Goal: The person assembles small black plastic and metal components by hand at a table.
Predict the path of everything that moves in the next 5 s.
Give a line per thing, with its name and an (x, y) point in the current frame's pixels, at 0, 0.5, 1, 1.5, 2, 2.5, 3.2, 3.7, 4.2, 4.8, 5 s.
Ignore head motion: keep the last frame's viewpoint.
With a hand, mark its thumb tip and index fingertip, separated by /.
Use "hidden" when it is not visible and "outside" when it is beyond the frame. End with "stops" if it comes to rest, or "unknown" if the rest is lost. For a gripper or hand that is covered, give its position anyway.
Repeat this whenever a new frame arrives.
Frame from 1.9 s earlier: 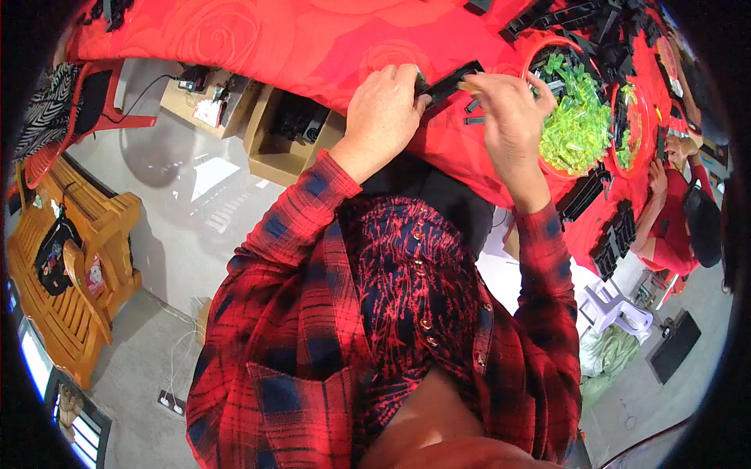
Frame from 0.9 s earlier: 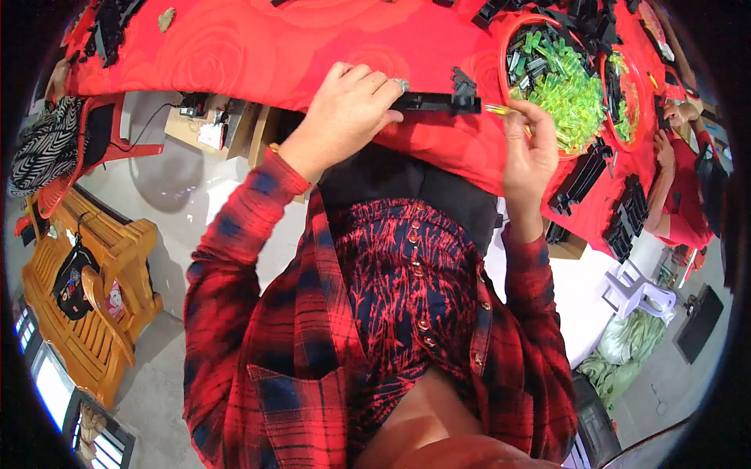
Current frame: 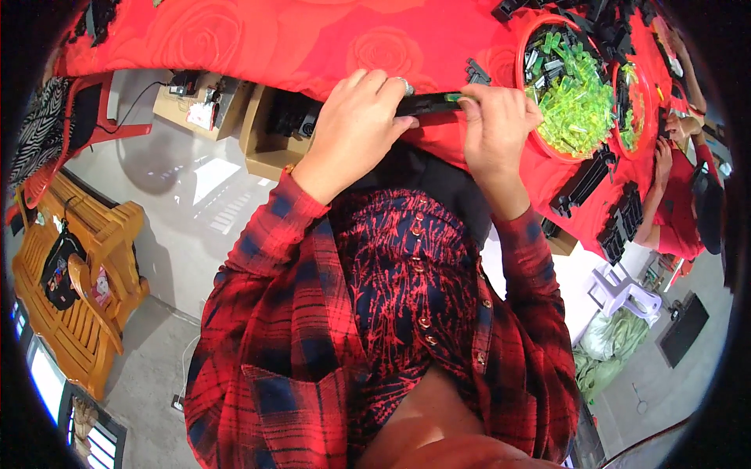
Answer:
long black plastic housing: (420, 104) (422, 110) (414, 108) (413, 110) (420, 110) (465, 135) (461, 163) (459, 179) (455, 180) (450, 187) (431, 194)
small yellow-green vial: (453, 98) (448, 110) (446, 109) (445, 108) (472, 107) hidden hidden hidden hidden hidden hidden
left hand: (410, 122)/(400, 97) (418, 123)/(414, 101) (409, 121)/(403, 96) (411, 125)/(400, 98) (409, 125)/(397, 97) (436, 159)/(417, 132) (444, 175)/(439, 173) (451, 182)/(453, 189) (449, 185)/(451, 181) (448, 172)/(460, 181) (430, 166)/(458, 185)
right hand: (462, 103)/(466, 94) (457, 115)/(459, 105) (455, 114)/(459, 107) (452, 115)/(456, 107) (473, 116)/(476, 107) (585, 100)/(600, 96) (535, 128)/(513, 114) (518, 136)/(499, 126) (505, 149)/(491, 147) (518, 132)/(498, 134) (519, 128)/(493, 129)

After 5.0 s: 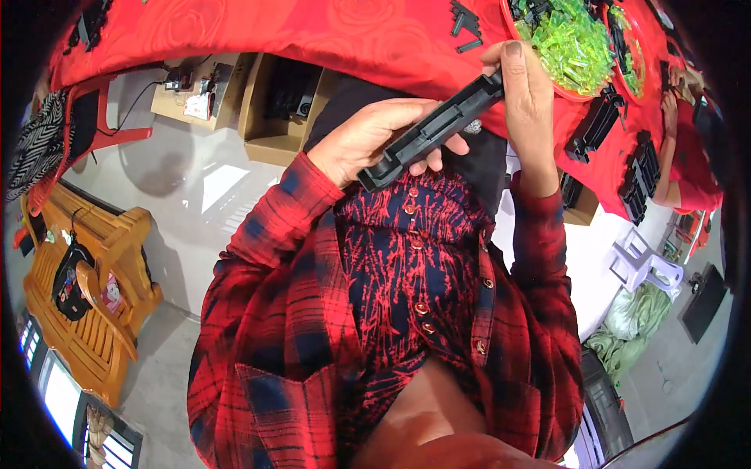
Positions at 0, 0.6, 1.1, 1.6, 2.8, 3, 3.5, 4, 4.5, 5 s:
long black plastic housing: (432, 130) (429, 113) (422, 114) (427, 110) (417, 98) (345, 103) (285, 142) (294, 134) (285, 101) (261, 84)
slim silver hand tool: hidden hidden hidden outside outside outside outside outside (316, 86) hidden
left hand: (426, 98)/(461, 121) (414, 100)/(438, 100) (411, 108)/(429, 98) (409, 110)/(421, 100) (396, 103)/(408, 91) (329, 109)/(344, 101) (279, 138)/(290, 145) (306, 124)/(304, 133) (311, 101)/(302, 100) (262, 102)/(251, 96)
right hand: (512, 46)/(488, 58) (438, 134)/(453, 96) (428, 141)/(442, 100) (425, 145)/(443, 107) (417, 137)/(429, 95) (382, 121)/(374, 89) outside outside (336, 113)/(358, 109) (340, 123)/(341, 115)

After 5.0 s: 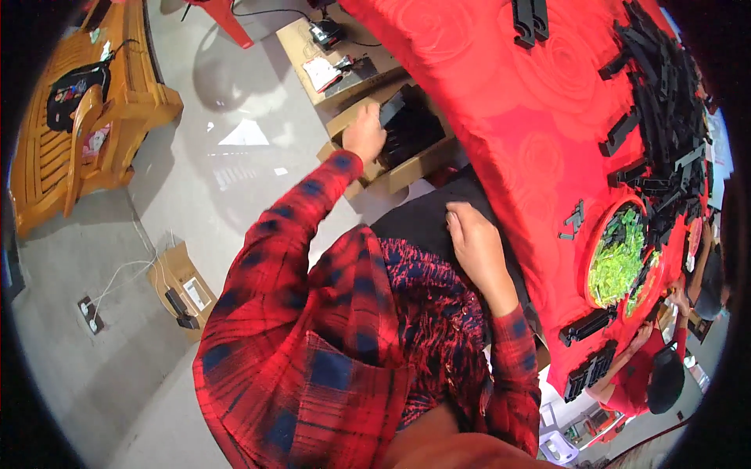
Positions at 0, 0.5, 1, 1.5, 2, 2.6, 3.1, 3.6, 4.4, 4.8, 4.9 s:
long black plastic housing: (388, 111) hidden hidden hidden (406, 191) (529, 289) (539, 291) (540, 282) (539, 269) (545, 266) (545, 263)
left hand: (375, 126)/(371, 112) (372, 98)/(381, 80) (360, 78)/(364, 63) (342, 82)/(343, 69) (410, 217)/(409, 201) (527, 301)/(512, 289) (544, 273)/(526, 285) (533, 267)/(528, 289) (528, 273)/(521, 272) stops
right hand: (449, 217)/(450, 209) (468, 240)/(464, 231) (457, 231)/(455, 226) (458, 228)/(455, 223) (506, 248)/(510, 228) (578, 288)/(580, 280) (602, 297)/(591, 284) (584, 297)/(596, 294) (515, 281)/(553, 269) (515, 277)/(550, 267) (516, 274)/(549, 267)

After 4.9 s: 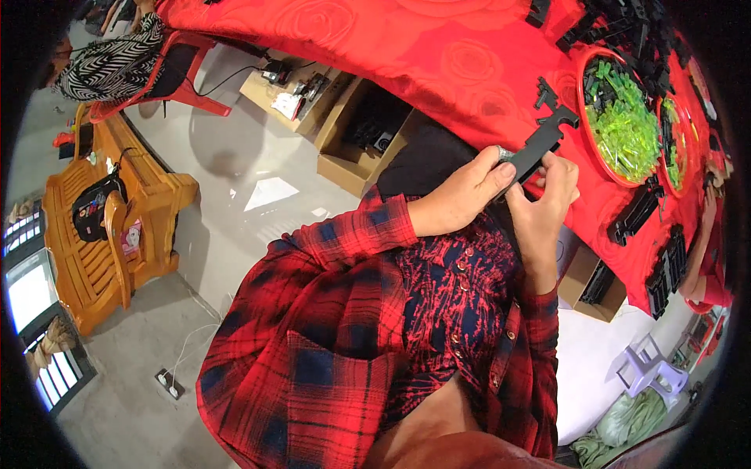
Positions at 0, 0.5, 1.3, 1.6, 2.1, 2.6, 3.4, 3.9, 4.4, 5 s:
long black plastic housing: (530, 152) (525, 160) (522, 164) (497, 155) (382, 163) (370, 136) hidden hidden hidden hidden
long black plastic housing: outside outside outside outside outside outside outside outside outside (522, 22)
left hand: (512, 168)/(512, 176) (501, 169)/(492, 140) (494, 171)/(487, 144) (466, 169)/(459, 146) (367, 165)/(373, 177) (374, 128)/(364, 124) (366, 109)/(356, 101) (316, 115)/(315, 118) (544, 9)/outside (525, 36)/(517, 25)
right hand: (510, 180)/(538, 155) (504, 183)/(536, 160) (499, 187)/(530, 167) (477, 185)/(503, 160) (438, 183)/(439, 152) (473, 183)/(470, 174) (482, 179)/(480, 166) (517, 154)/(516, 144) (515, 145)/(513, 140) (514, 149)/(512, 143)

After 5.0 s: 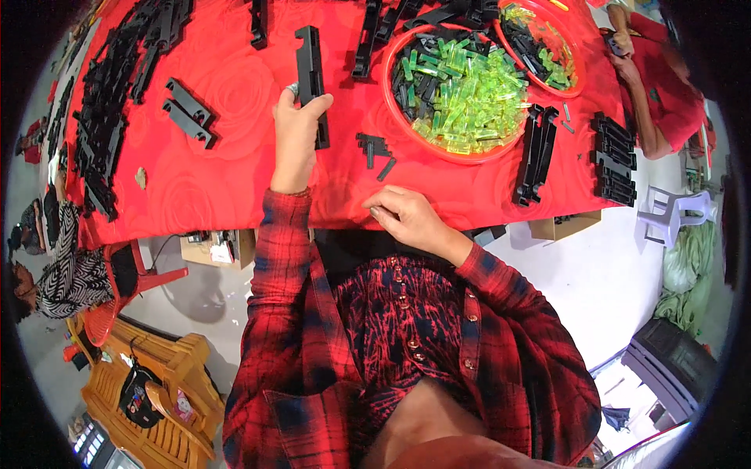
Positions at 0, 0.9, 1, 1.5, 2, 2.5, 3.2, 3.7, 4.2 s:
long black plastic housing: (312, 87) (339, 124) (344, 132) (356, 131) (362, 136) (368, 168) (360, 143) (366, 147) (369, 146)
small yellow-green vial: hidden hidden hidden hidden hidden (384, 118) (401, 128) (369, 135) (360, 138)
left hand: (322, 98)/(312, 90) (314, 122)/(349, 115) (322, 127)/(350, 119) (326, 129)/(361, 124) (339, 138)/(359, 121) (351, 152)/(376, 134) (335, 138)/(358, 118) (343, 140)/(368, 127) (349, 142)/(369, 130)
right hand: (375, 211)/(371, 206) (430, 155)/(432, 142) (450, 123)/(468, 110) (452, 102)/(472, 96) (463, 93)/(464, 96) (389, 116)/(400, 108) (411, 123)/(422, 121) (379, 124)/(382, 118) (364, 126)/(369, 123)

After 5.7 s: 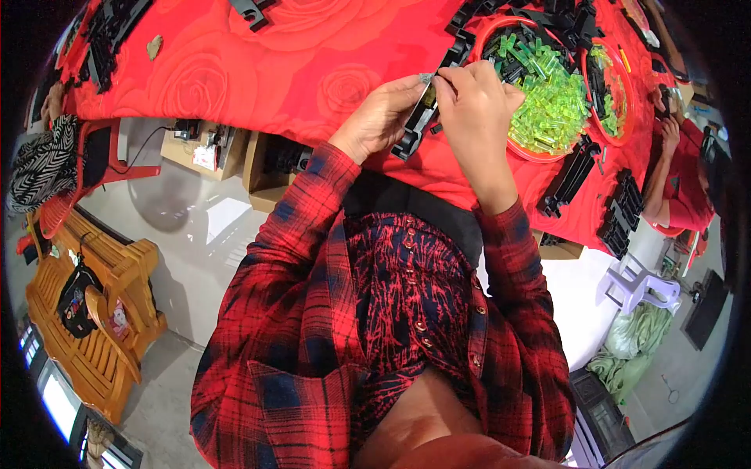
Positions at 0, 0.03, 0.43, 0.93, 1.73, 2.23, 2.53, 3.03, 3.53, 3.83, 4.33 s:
long black plastic housing: (428, 101) (427, 101) (426, 105) (429, 102) (429, 84) (422, 80) (420, 79) (423, 82) (424, 86) (415, 85) (430, 98)
small yellow-green vial: (431, 95) (429, 95) (430, 98) (433, 96) (426, 86) hidden hidden hidden hidden (411, 84) (425, 96)
left hand: (418, 83)/(438, 79) (418, 84)/(438, 80) (421, 85)/(441, 81) (423, 84)/(442, 81) (419, 81)/(440, 71) (404, 65)/(433, 70) (401, 64)/(430, 69) (404, 69)/(434, 69) (413, 76)/(431, 71) (394, 72)/(424, 69) (414, 87)/(444, 83)
right hand: (440, 82)/(445, 78) (439, 81)/(445, 80) (438, 85)/(446, 82) (443, 82)/(449, 78) (434, 90)/(467, 71) (421, 81)/(444, 75) (417, 80)/(433, 81) (418, 88)/(433, 95) (419, 93)/(435, 94) (427, 96)/(418, 93) (433, 99)/(450, 81)

